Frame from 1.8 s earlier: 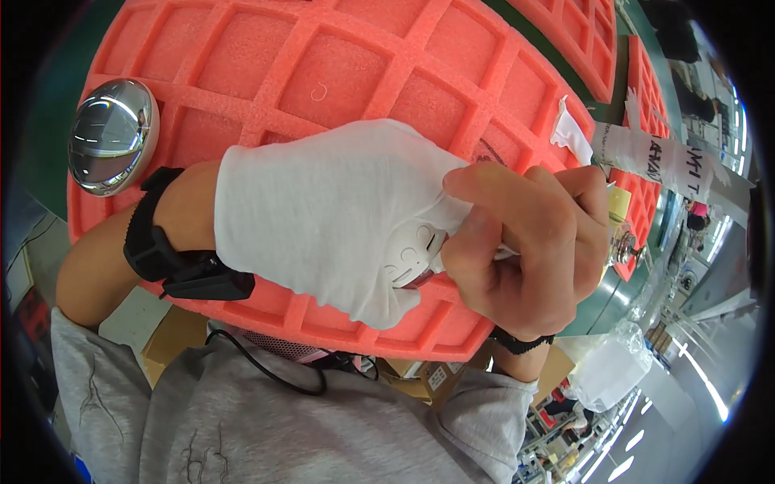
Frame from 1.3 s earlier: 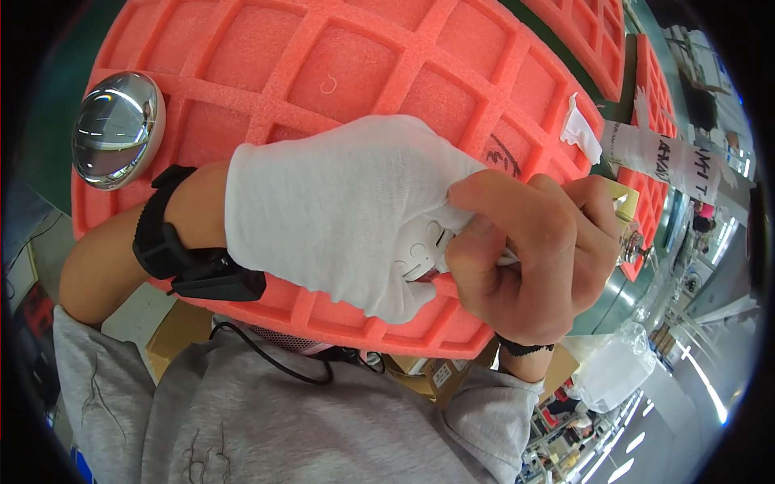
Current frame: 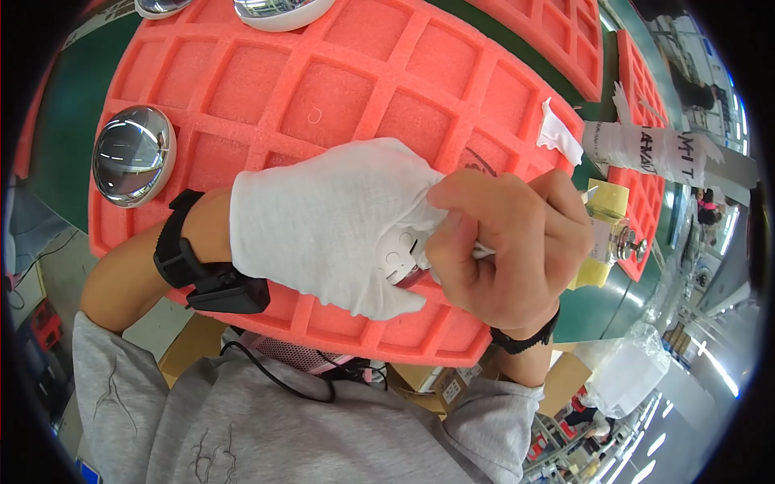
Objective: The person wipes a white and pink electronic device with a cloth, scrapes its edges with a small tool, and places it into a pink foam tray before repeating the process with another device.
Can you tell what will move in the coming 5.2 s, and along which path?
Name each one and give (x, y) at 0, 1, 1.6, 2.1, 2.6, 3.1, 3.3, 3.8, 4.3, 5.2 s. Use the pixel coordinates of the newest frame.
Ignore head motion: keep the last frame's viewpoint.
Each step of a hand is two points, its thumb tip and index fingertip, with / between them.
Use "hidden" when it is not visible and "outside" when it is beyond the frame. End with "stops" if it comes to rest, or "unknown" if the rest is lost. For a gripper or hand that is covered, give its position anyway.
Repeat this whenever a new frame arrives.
white and pink round device: (401, 254) (393, 256) (396, 255) (397, 253) (387, 239) (387, 241) (384, 249) (395, 245) (402, 257) (392, 255)
white wiping cloth: (477, 250) hidden (478, 251) hidden hidden hidden hidden (426, 258) hidden hidden
small flat scraper tool: hidden (571, 214) (578, 205) (572, 219) (564, 211) (559, 203) (554, 204) (569, 200) (567, 235) (569, 223)
left hand: (407, 298)/(429, 241) (410, 291)/(421, 244) (392, 288)/(402, 247) (399, 282)/(405, 239) (408, 283)/(413, 233) (408, 278)/(407, 232) (411, 278)/(408, 232) (409, 288)/(422, 232) (399, 278)/(411, 234) (388, 289)/(410, 244)
right hand: (476, 205)/(455, 202) (427, 257)/(394, 230) (466, 215)/(453, 189) (460, 222)/(435, 197) (442, 225)/(415, 190) (425, 239)/(405, 198) (417, 244)/(391, 208) (467, 214)/(451, 198) (457, 241)/(433, 216) (465, 220)/(446, 212)

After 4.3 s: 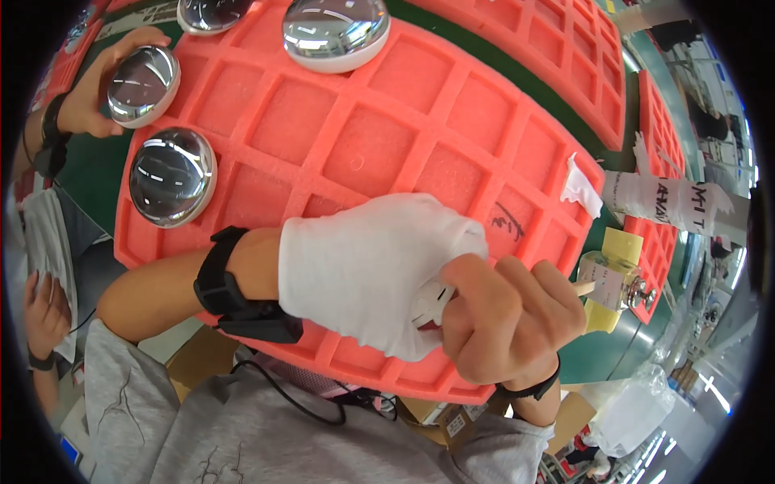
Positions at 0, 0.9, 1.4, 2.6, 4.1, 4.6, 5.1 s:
white and pink round device: (431, 300) (420, 294) (429, 294) hidden (443, 219) (390, 215) (316, 165)
white wiping cloth: hidden hidden (459, 294) hidden (543, 248) hidden hidden
small flat scraper tool: (581, 289) (584, 278) (595, 286) (580, 286) hidden hidden (513, 210)
left hand: (426, 319)/(441, 280) (414, 327)/(439, 288) (446, 324)/(454, 282) (438, 318)/(454, 264) (465, 293)/(467, 233) (422, 263)/(433, 219) (356, 186)/(359, 144)
right hand: (483, 289)/(466, 267) (492, 271)/(477, 265) (515, 265)/(499, 256) (474, 263)/(464, 256) (498, 247)/(501, 229) (434, 271)/(436, 258) (406, 269)/(446, 224)

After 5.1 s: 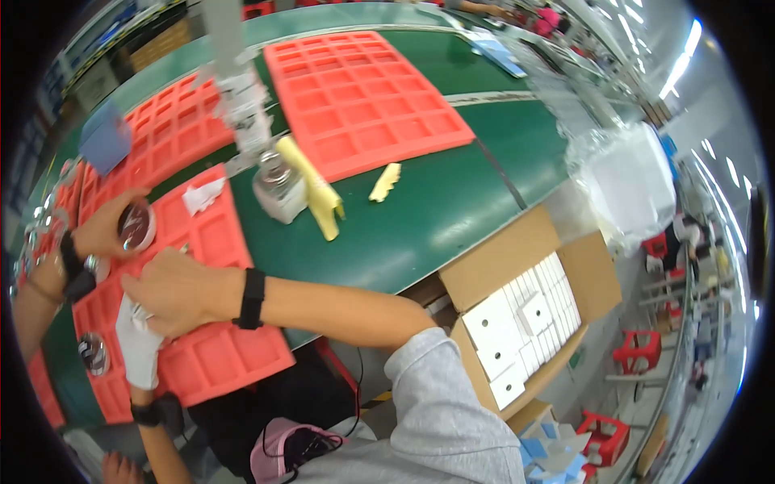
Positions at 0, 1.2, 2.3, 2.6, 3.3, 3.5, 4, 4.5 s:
white and pink round device: (143, 315) (156, 321) (156, 321) (156, 321) (156, 321) (159, 319) (170, 321) (171, 326)
white wiping cloth: hidden (150, 300) (220, 378) (219, 372) (264, 282) (335, 173) (351, 143) (343, 146)
small flat scraper tool: (183, 250) hidden (211, 351) (219, 346) hidden hidden hidden hidden
left hand: (155, 308)/(146, 291) (147, 327)/(140, 310) (218, 399)/(219, 385) (220, 390)/(209, 366) (187, 385)/(166, 356) (190, 341)/(158, 296) (195, 340)/(172, 298) (195, 346)/(171, 300)
right hand: (160, 319)/(150, 288) (159, 295)/(161, 286) (238, 378)/(207, 363) (233, 372)/(201, 357) (252, 280)/(265, 297) (327, 181)/(337, 186) (356, 159)/(351, 151) (347, 156)/(342, 145)

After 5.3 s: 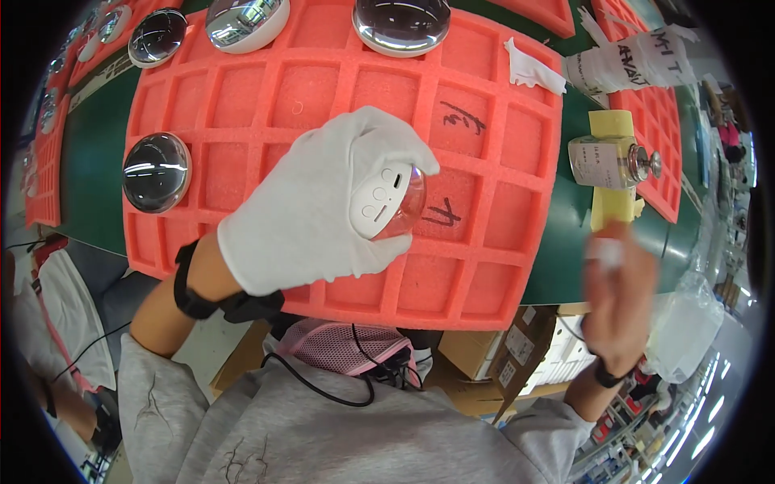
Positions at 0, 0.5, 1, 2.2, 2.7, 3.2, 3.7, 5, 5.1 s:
white and pink round device: (387, 200) (402, 205) (403, 216) (398, 228) (385, 207) (395, 210) (395, 213) stops
white wiping cloth: (605, 252) (428, 238) (423, 236) (415, 251) (444, 232) (428, 243) (452, 231) (419, 236) (415, 234)
left hand: (382, 236)/(415, 170) (387, 241)/(427, 200) (401, 243)/(423, 200) (394, 255)/(420, 204) (406, 245)/(426, 189) (408, 244)/(419, 198) (409, 244)/(416, 209) (397, 248)/(406, 222) (397, 249)/(406, 221)
right hand: (597, 248)/(592, 245) (437, 250)/(437, 241) (436, 249)/(438, 241) (420, 258)/(422, 246) (430, 230)/(431, 213) (434, 248)/(416, 211) (433, 236)/(445, 210) (428, 247)/(433, 238) (425, 245)/(429, 236)

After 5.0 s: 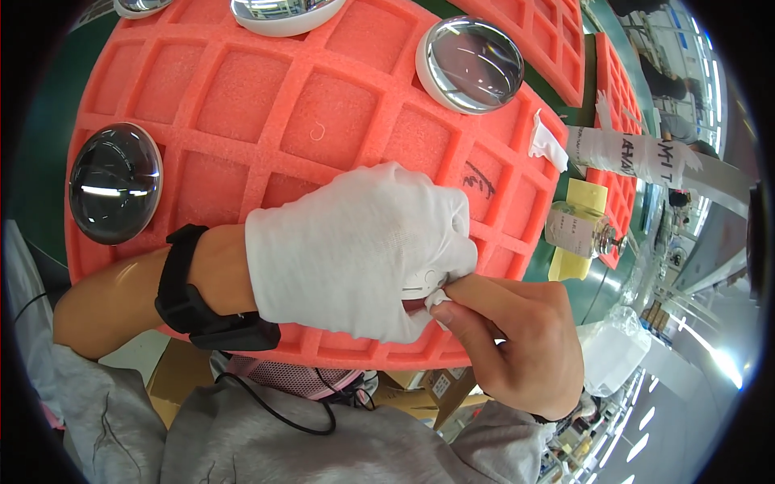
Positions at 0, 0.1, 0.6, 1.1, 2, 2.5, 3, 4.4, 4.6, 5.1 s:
white and pink round device: (419, 281) (419, 283) (417, 276) (416, 271) (418, 280) (419, 285) (402, 279) hidden hidden (382, 297)
white wiping cloth: (437, 301) (434, 300) (421, 291) (433, 305) (419, 333) (457, 317) (399, 327) (385, 347) (366, 357) (387, 345)
left hand: (405, 304)/(419, 282) (404, 306)/(419, 282) (406, 301)/(429, 274) (404, 302)/(433, 270) (410, 301)/(433, 277) (409, 303)/(448, 268) (406, 307)/(448, 251) (399, 315)/(424, 290) (386, 315)/(434, 287) (402, 329)/(432, 274)
right hand: (445, 313)/(451, 306) (444, 312)/(449, 304) (431, 309)/(446, 312) (437, 315)/(449, 308) (421, 315)/(430, 314) (449, 326)/(451, 319) (401, 328)/(393, 341) (392, 331)/(389, 309) (377, 352)/(371, 346) (387, 346)/(390, 342)

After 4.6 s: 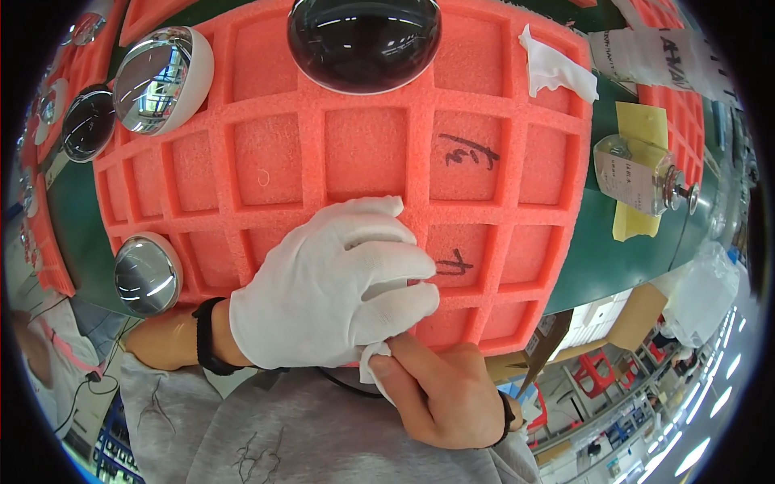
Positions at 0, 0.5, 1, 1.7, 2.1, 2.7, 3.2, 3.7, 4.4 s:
white and pink round device: hidden (377, 310) (378, 310) (380, 309) (387, 297) (397, 260) (405, 228) (400, 245) (393, 268)
white wiping cloth: (374, 364) (393, 353) (401, 350) (387, 346) (504, 305) (491, 271) hidden hidden (445, 265)
left hand: (398, 320)/(429, 294) (411, 334)/(425, 281) (404, 318)/(426, 286) (414, 322)/(429, 284) (410, 301)/(436, 275) (414, 277)/(414, 233) (438, 261)/(431, 220) (435, 268)/(430, 243) (422, 309)/(428, 247)
right hand: (385, 360)/(381, 353) (390, 355)/(397, 350) (401, 335)/(406, 335) (395, 343)/(401, 352) (501, 293)/(479, 312) (508, 272)/(492, 265) (679, 193)/(658, 168) (643, 155)/(621, 117) (455, 259)/(469, 248)

